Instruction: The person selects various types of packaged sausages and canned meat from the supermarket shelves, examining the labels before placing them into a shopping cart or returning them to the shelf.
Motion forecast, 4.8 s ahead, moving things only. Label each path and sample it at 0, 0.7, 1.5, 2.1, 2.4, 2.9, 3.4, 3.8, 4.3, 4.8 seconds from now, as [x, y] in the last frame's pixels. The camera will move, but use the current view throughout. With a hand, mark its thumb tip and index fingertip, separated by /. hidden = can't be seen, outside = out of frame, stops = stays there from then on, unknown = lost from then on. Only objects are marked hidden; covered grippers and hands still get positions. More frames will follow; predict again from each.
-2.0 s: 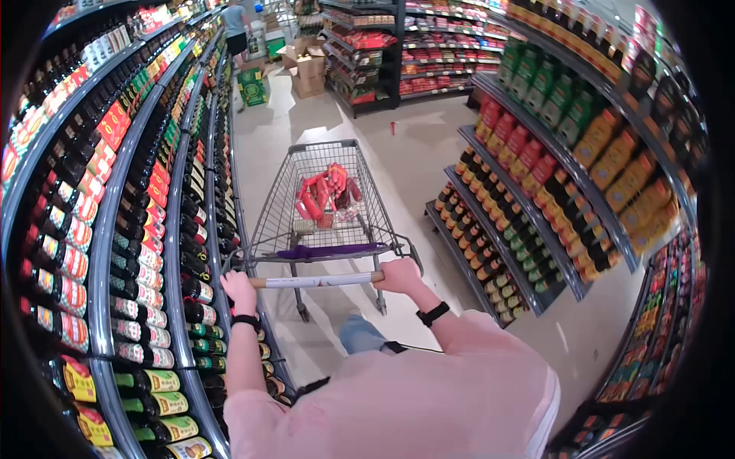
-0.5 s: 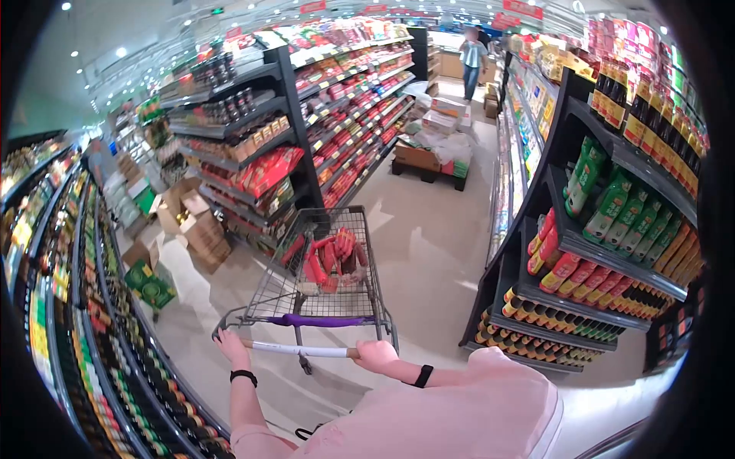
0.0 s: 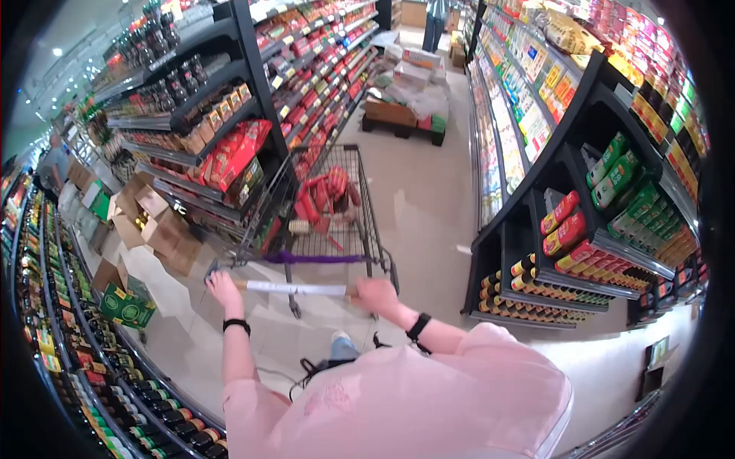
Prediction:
metal shopping cart: [312, 224] [311, 176] [314, 188] [312, 169] [320, 161] [334, 146] [330, 148] [325, 134] [331, 147] [331, 146]
long red sausage with gold lettering: hidden hidden hidden hidden hidden hidden [330, 120] [330, 118] [350, 70] [375, 66]
left hand: [227, 280]/[226, 277] [261, 212]/[265, 202] [286, 218]/[264, 217] [300, 200]/[280, 195] unknown
right hand: [355, 299]/[363, 290] [329, 218]/[323, 204] [403, 147]/[397, 147] [393, 118]/[387, 118] unknown

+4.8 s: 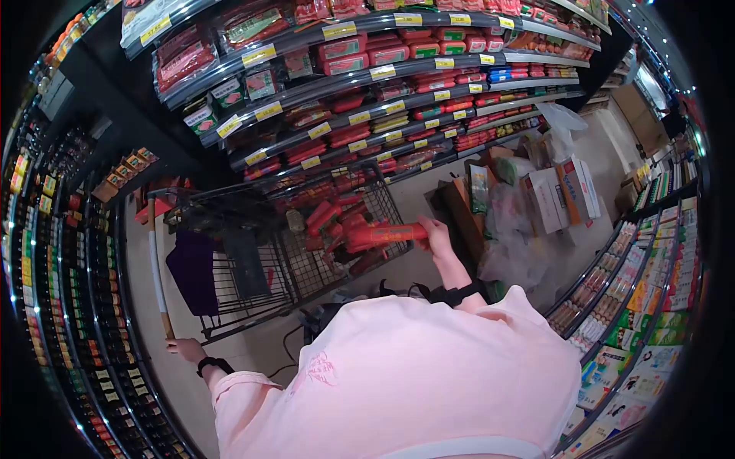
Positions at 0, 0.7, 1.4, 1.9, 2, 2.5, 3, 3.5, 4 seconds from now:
metal shopping cart: [270, 252] [275, 248] [287, 249] stops
long red sausage with gold lettering: [388, 234] [384, 225] [412, 263] [458, 286] [452, 303] [420, 354] [492, 258] [483, 233] [470, 136]
left hand: [182, 343]/[165, 340] [185, 342]/[165, 339] [253, 318]/[263, 318] [323, 328]/[320, 321] [327, 342]/[324, 335] [421, 372]/[409, 360] [490, 277]/[476, 266] [486, 249]/[471, 244] [391, 267]/[385, 268]
right hand: [420, 216]/[417, 225] [417, 208]/[412, 219] [440, 242]/[435, 252] [491, 266]/[480, 282] [480, 280]/[471, 295] [421, 327]/[423, 336] [493, 259]/[488, 252] [488, 248]/[478, 236] [473, 138]/[468, 134]

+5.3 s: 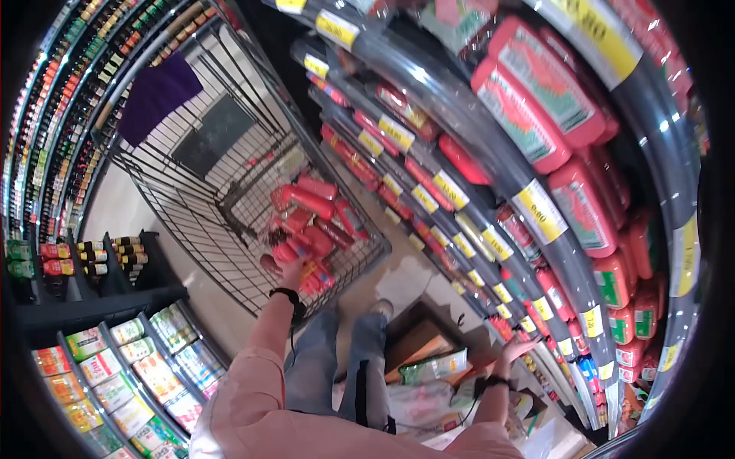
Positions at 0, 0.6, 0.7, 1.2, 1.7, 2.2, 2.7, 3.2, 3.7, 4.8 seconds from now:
bundle of red sausages with yellow band: [312, 275] [255, 274] [257, 289] [351, 172] [341, 135] [325, 81] [326, 80] [332, 85] [332, 85] hidden
thick red sausage with green label: [310, 201] [310, 201] [310, 201] [310, 201] [310, 201] [310, 201] [310, 201] [302, 199] [301, 200] [429, 360]
left hand: [308, 254]/[292, 248] [252, 268]/[244, 233] [251, 285]/[235, 243] [228, 266]/[232, 256] [247, 281]/[242, 270] [249, 282]/[245, 273] [249, 282]/[245, 274] [249, 282]/[245, 274] [244, 276]/[242, 270] [251, 284]/[254, 276]
right hand: [517, 337]/[539, 335] [288, 331]/[310, 286] [248, 323]/[274, 271] [325, 194]/[348, 154] [338, 157]/[344, 121] [322, 91]/[333, 85] [324, 84]/[316, 91] [299, 209]/[298, 188] [294, 214]/[308, 199] [450, 365]/[424, 353]

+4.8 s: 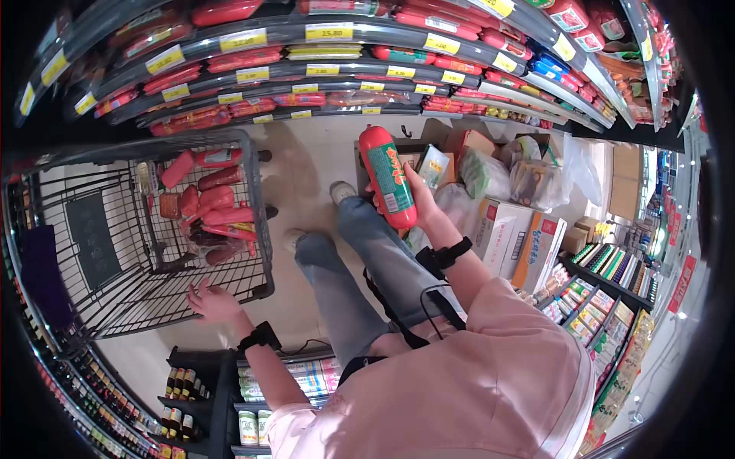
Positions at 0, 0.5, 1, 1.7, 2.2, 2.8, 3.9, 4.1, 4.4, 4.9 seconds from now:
thick red sausage with green label: [387, 178] [406, 74] [408, 37] [413, 22] [255, 128] hidden hidden hidden hidden hidden
pink sausage with white label: [227, 216] [227, 216] [227, 216] [227, 216] [227, 216] [236, 216] [368, 137] [422, 125] [496, 90] [500, 41]
right hand: [408, 163]/[375, 177] [418, 88]/[416, 67] [413, 56]/[417, 28] [415, 22]/[429, 18] [244, 186]/[219, 184] [226, 219]/[223, 204] [409, 107]/[384, 104] [465, 102]/[443, 95] [508, 70]/[508, 66] [509, 40]/[509, 33]

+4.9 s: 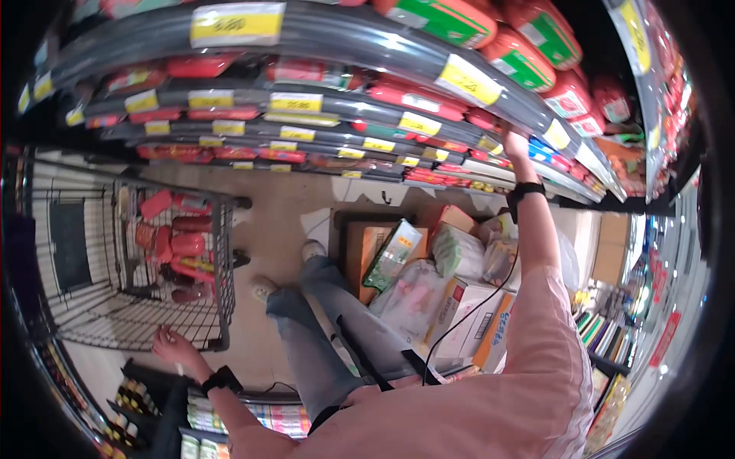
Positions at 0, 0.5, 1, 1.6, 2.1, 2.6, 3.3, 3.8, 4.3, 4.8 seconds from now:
thin yellow sausage: [197, 264] [197, 264] [197, 264] [164, 279] [153, 268] [318, 224] [312, 188] [290, 111] [298, 105] [273, 123]
thin red sausage: [193, 273] [193, 273] [193, 273] [184, 279] [176, 268] [335, 228] [339, 200] [315, 113] [318, 124] [287, 190]
right hand: [501, 122]/[502, 114] [276, 215]/[256, 192] [196, 288]/[194, 277] [177, 288]/[184, 285] [160, 273]/[153, 255] [318, 217]/[310, 210] [330, 177]/[331, 183] [323, 89]/[320, 92] [324, 90]/[318, 99] [279, 172]/[266, 179]

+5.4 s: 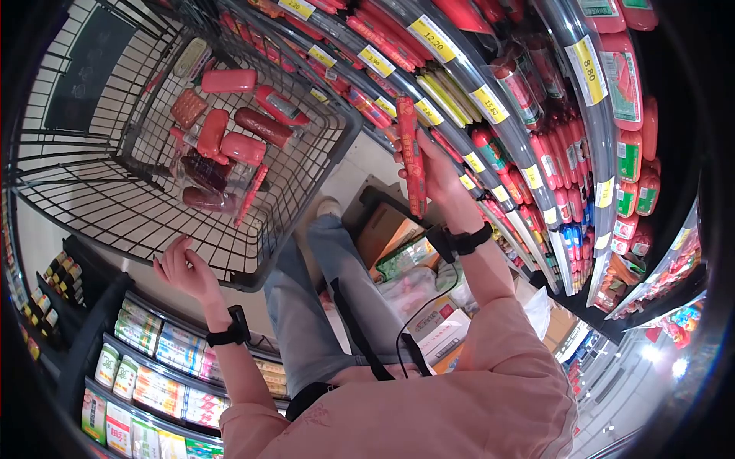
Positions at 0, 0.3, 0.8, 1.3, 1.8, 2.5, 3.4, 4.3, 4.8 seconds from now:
thin red sausage: [411, 157] [408, 159] [397, 76] [391, 43] hidden hidden hidden hidden hidden
pink rectangular ham pack: [242, 148] [242, 148] [242, 148] [242, 148] [242, 148] [231, 140] [419, 186] [535, 276] [586, 304]
left hand: [185, 249]/[190, 242] [183, 245]/[186, 237] [179, 238]/[184, 229] [174, 236]/[180, 227] [171, 238]/[175, 229] [177, 240]/[180, 232] [178, 233]/[184, 227] [218, 258]/[220, 255] [230, 266]/[231, 266]
right hand: [423, 130]/[400, 134] [418, 131]/[394, 135] [391, 90]/[403, 79] [402, 42]/[408, 27] [269, 106]/[254, 85] [227, 148]/[233, 128] [422, 171]/[391, 149] [557, 273]/[556, 247] [603, 308]/[603, 286]

